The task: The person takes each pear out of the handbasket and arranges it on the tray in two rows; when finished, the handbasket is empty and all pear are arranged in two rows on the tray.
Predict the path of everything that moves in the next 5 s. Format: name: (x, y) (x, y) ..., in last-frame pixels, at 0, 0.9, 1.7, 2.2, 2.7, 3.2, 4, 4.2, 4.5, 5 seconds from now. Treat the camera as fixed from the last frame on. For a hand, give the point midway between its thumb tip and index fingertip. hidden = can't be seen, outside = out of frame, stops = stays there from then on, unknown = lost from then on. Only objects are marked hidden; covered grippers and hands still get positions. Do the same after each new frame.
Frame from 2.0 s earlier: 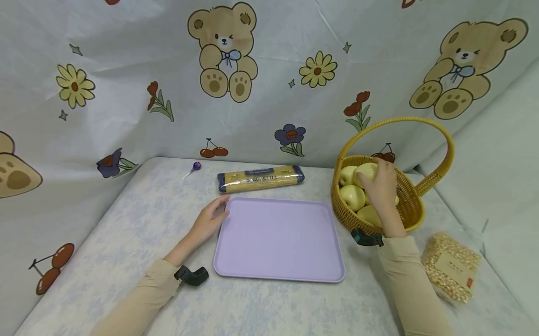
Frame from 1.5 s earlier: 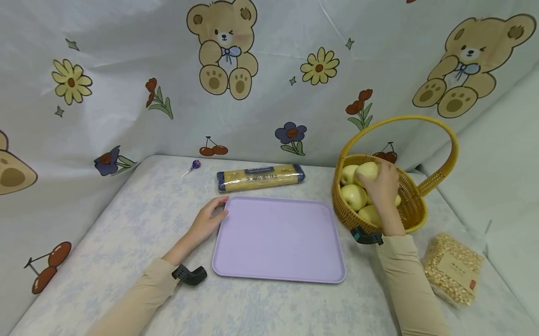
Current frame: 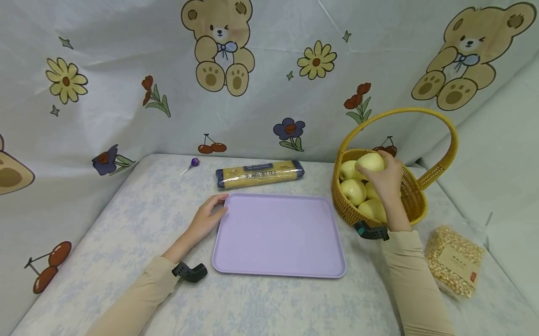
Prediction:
pale yellow pear: (371, 166) (368, 162) (331, 170) (290, 188) (258, 201) (250, 206) stops
right hand: (374, 158) (371, 152) (331, 163) (288, 184) (256, 198) (248, 204) (250, 203) stops

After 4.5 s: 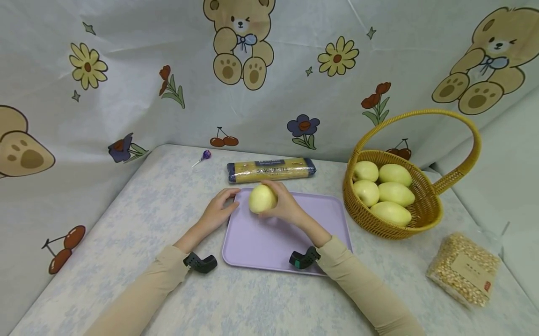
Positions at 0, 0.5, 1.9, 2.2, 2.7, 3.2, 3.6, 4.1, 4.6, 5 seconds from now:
right hand: (263, 199) (264, 197) (375, 175) (379, 176) (376, 179) (369, 183) stops

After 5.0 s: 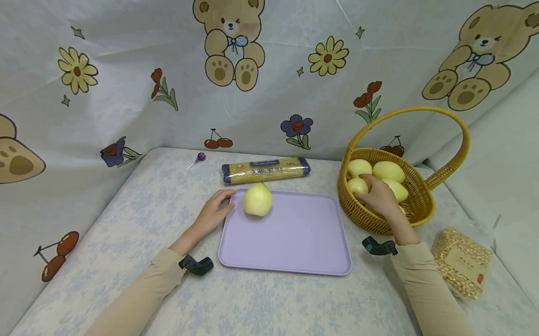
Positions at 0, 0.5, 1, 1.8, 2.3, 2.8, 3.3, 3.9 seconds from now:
pale yellow pear: (358, 190) (361, 184) (364, 179) (343, 178) (312, 187) (296, 197) (289, 203) (289, 204)
right hand: (362, 184) (365, 178) (369, 173) (346, 174) (313, 184) (297, 194) (291, 201) (289, 202)

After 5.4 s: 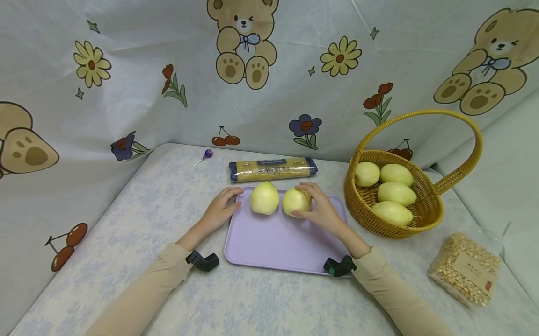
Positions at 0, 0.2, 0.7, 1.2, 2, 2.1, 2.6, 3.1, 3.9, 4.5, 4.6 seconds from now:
pale yellow pear: (396, 194) (396, 194) (396, 194) (396, 194) (396, 194) (396, 194) (393, 194) (389, 193) (388, 192) (386, 178) (385, 177)
right hand: (297, 201) (297, 200) (332, 183) (382, 175) (401, 176) (401, 177) (401, 182) (392, 186) (391, 186) (390, 172) (390, 170)

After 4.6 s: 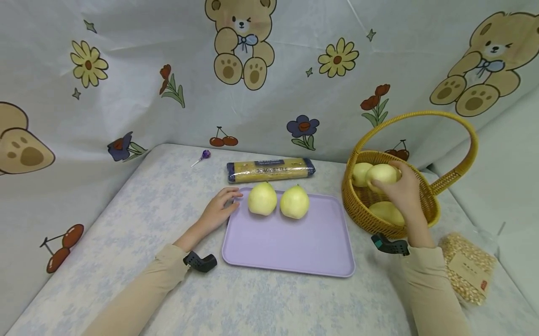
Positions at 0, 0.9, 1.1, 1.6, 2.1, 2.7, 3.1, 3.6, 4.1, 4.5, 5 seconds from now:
pale yellow pear: (382, 177) (342, 186) (335, 191) (325, 202) (324, 206) stops
right hand: (387, 170) (344, 181) (335, 188) (326, 198) (323, 203) (324, 203) (324, 204) (324, 203) (336, 191) (368, 190) (391, 196)

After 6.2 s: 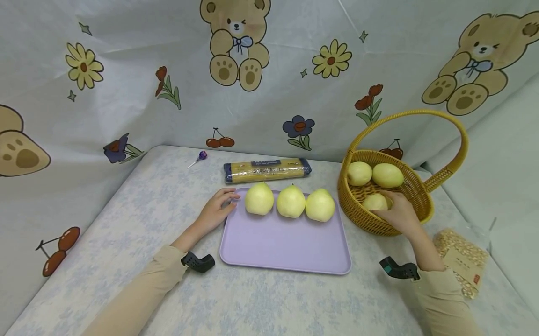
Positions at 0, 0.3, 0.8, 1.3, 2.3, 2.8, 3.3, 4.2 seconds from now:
pale yellow pear: (376, 204) (376, 204) (376, 204) (378, 200) (336, 199) (288, 218) (260, 233) (254, 238)
right hand: (380, 201) (380, 201) (380, 202) (383, 197) (340, 196) (289, 218) (259, 233) (251, 239)

